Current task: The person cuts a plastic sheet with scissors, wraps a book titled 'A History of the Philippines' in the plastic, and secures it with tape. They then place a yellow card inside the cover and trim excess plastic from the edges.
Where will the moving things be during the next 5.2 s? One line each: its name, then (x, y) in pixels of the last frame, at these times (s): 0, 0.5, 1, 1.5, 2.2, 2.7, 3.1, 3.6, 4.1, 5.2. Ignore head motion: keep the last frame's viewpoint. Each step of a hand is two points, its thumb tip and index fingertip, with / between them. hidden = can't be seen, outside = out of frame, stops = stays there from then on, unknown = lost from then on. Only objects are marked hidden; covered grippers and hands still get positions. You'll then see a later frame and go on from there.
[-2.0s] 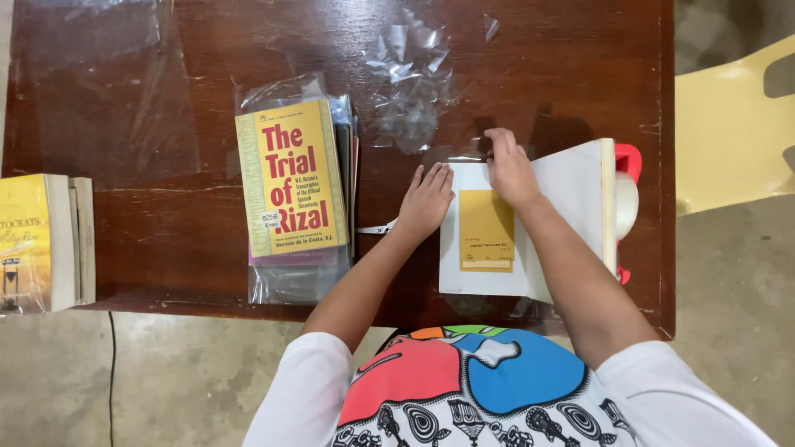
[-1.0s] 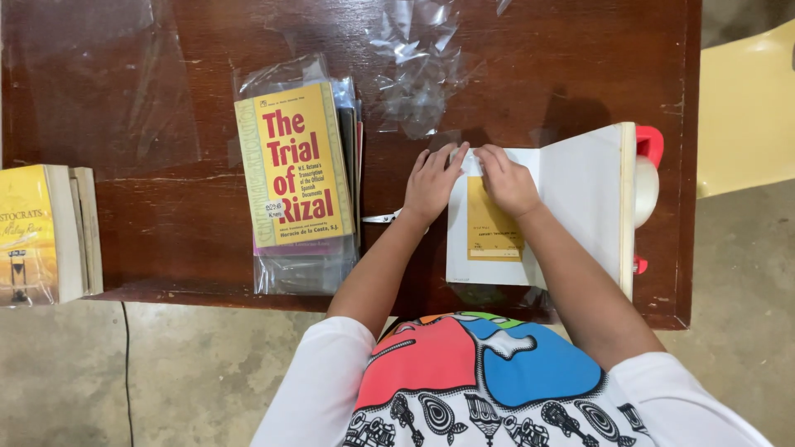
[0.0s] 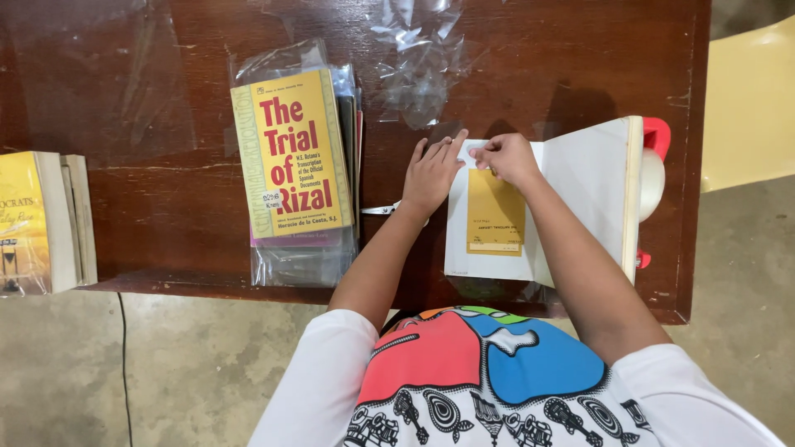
cream paperback 'A History of the Philippines': (547, 206) (548, 200) (542, 203) (539, 190) (523, 185) (548, 161) (553, 158) (540, 169) stops
strip of clear tape: hidden hidden hidden hidden hidden (629, 216) (621, 248) hidden hidden hidden
left hand: (463, 161)/(463, 131) (462, 159)/(466, 140) (462, 158)/(467, 136) (479, 189)/(489, 152) (560, 216)/(545, 153) (598, 190)/(586, 123) (622, 188)/(602, 122) (563, 184)/(556, 151) (449, 253)/(455, 234) (464, 229)/(453, 233)
right hand: (475, 157)/(481, 160) (487, 157)/(495, 156) (482, 172)/(516, 167) (512, 194)/(536, 190) (630, 228)/(631, 222) (641, 228)/(643, 225) (620, 251)/(617, 251) (625, 279)/(623, 276) (478, 267)/(479, 240) (509, 225)/(509, 197)

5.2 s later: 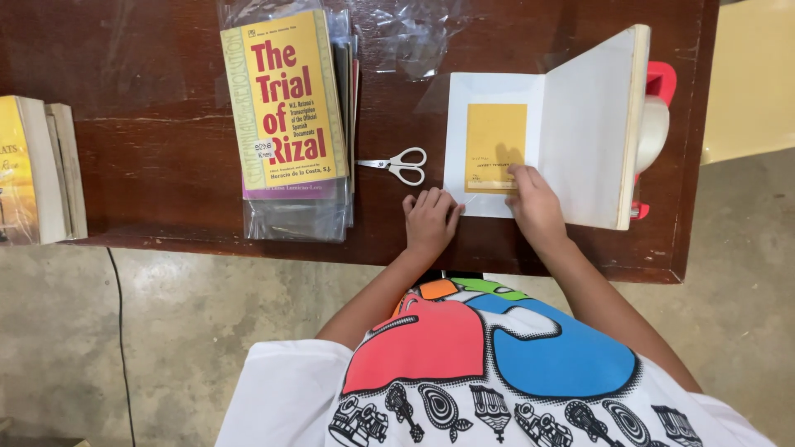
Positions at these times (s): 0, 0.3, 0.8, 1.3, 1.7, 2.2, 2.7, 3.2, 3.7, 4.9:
left hand: (462, 205)/(450, 208) (462, 205)/(449, 211) (488, 247)/(485, 217) (504, 250)/(486, 205) (504, 253)/(488, 209) (504, 250)/(488, 210) (505, 251)/(488, 211) (504, 248)/(488, 208) (503, 250)/(487, 209) (464, 206)/(437, 176)
right hand: (508, 200)/(509, 170) (485, 207)/(502, 191) (483, 207)/(512, 179) (475, 195)/(513, 165) (475, 179)/(477, 174) (456, 197)/(463, 195) (458, 189)/(464, 189) (462, 191)/(472, 178) (460, 195)/(465, 162) (571, 171)/(613, 142)

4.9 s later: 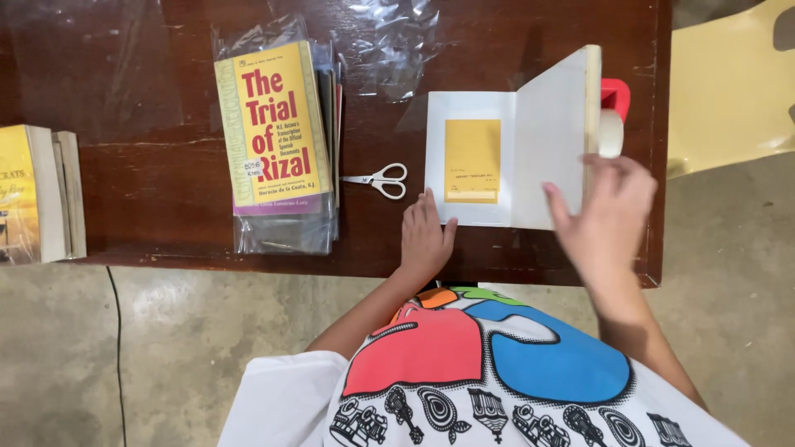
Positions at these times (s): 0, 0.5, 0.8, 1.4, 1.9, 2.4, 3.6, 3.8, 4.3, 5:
cream paperback 'A History of the Philippines': (515, 151) (504, 156) (494, 165) (502, 137) (533, 174) (506, 178) (498, 196) (500, 206) (504, 207) (506, 204)
white-handled scissors: (379, 180) (379, 180) (379, 180) (379, 180) (379, 180) (411, 194) (557, 219) (594, 164) (558, 182) (559, 179)
left hand: (454, 220)/(427, 192) (524, 154)/(492, 127) (490, 173)/(483, 149) (527, 164)/(505, 100) (531, 263)/(526, 173) (408, 212)/(398, 201) (542, 220)/(532, 228) (527, 207)/(530, 192) (514, 116)/(521, 108) (516, 119)/(516, 111)
right hand: (550, 185)/(587, 157) (494, 233)/(504, 212) (500, 230)/(510, 190) (535, 186)/(545, 163) (537, 227)/(530, 197) (483, 223)/(488, 225) (587, 211)/(570, 175) (580, 161)/(580, 164) (552, 201)/(564, 180) (573, 195)/(584, 191)

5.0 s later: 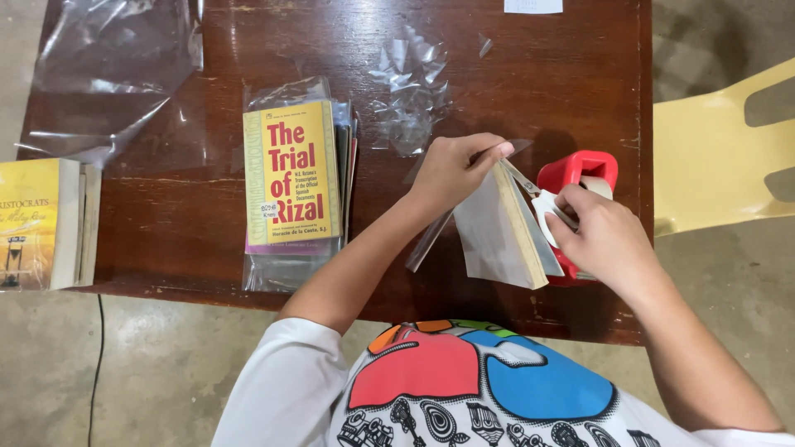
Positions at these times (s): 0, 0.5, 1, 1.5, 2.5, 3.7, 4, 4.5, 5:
cream paperback 'A History of the Philippines': (497, 226) (495, 229) (489, 233) (493, 237) (493, 241) (499, 233) (509, 228) (436, 233) (496, 233)
white-handled scissors: (542, 202) (549, 191) (545, 181) (547, 165) (526, 168) (515, 187) (600, 172) (621, 171) (529, 212)
left hand: (505, 153)/(504, 148) (499, 148)/(505, 151) (498, 145)/(505, 160) (497, 149)/(505, 161) (500, 151)/(507, 166) (440, 134)/(434, 134) (415, 203)/(378, 188) (442, 242)/(413, 191) (513, 195)/(497, 157)
right hand: (555, 221)/(564, 218) (573, 209)/(576, 200) (577, 192)/(570, 190) (581, 170)/(574, 170) (552, 175)/(551, 173) (508, 220)/(521, 187) (568, 200)/(577, 184) (591, 173)/(606, 165) (518, 211)/(512, 213)

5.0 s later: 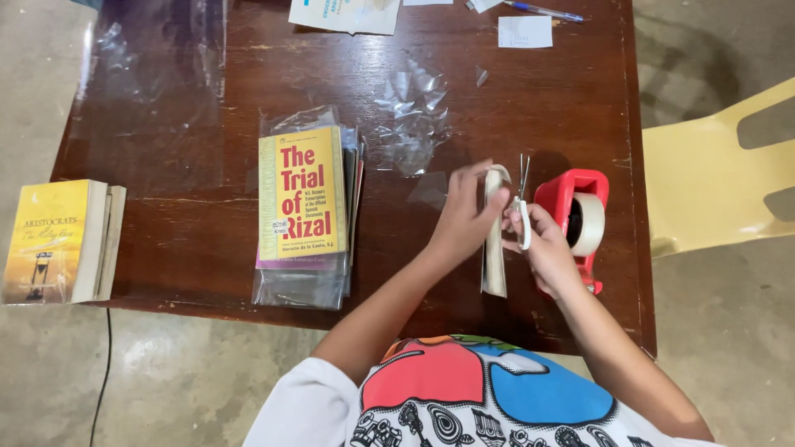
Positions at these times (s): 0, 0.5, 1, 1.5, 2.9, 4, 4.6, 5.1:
cream paperback 'A History of the Philippines': (494, 233) (514, 237) (507, 241) (504, 247) (518, 256) (532, 235) (527, 238) (523, 238)
white-handled scissors: (522, 207) (545, 223) (546, 219) (557, 207) (564, 194) (586, 193) (573, 193) (563, 196)
left hand: (507, 192)/(491, 159) (516, 163)/(521, 156) (523, 165)/(525, 160) (517, 166)/(521, 168) (437, 174)/(463, 182) (452, 145)/(434, 155) (430, 140)/(428, 136) (371, 158)/(362, 151)
right hand: (514, 210)/(509, 214) (543, 246)/(555, 235) (551, 239)/(564, 234) (581, 224)/(579, 216) (546, 215)/(558, 202) (557, 217)/(574, 204) (545, 219)/(560, 207) (539, 222)/(552, 204)

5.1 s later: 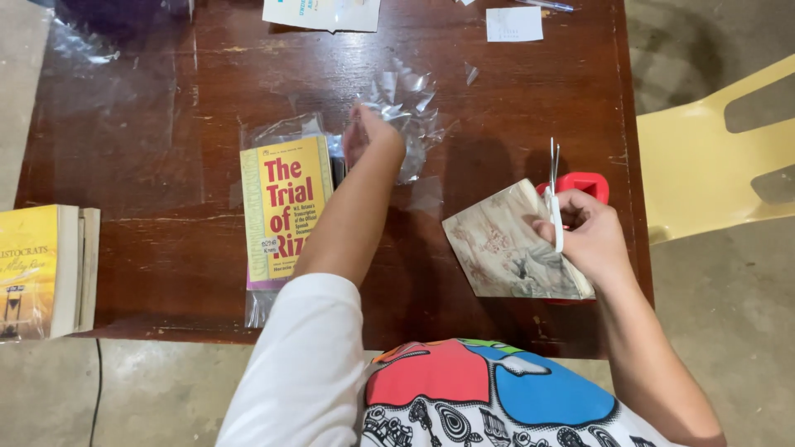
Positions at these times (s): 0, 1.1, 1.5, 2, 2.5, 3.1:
cream paperback 'A History of the Philippines': (514, 243) (428, 220) (467, 256) (457, 276) (420, 290) (340, 290)
white-handled scissors: (554, 201) (519, 250) (535, 260) (564, 277) (610, 305) hidden
left hand: (354, 161)/(344, 155) (397, 241)/(394, 213) (429, 268)/(432, 237) (384, 264)/(399, 242) (348, 307)/(355, 274) (278, 312)/(279, 275)
right hand: (530, 227)/(542, 207) (521, 251)/(534, 244) (522, 250)/(520, 248) (501, 279)/(516, 238) (458, 296)/(478, 255) (380, 293)/(394, 252)

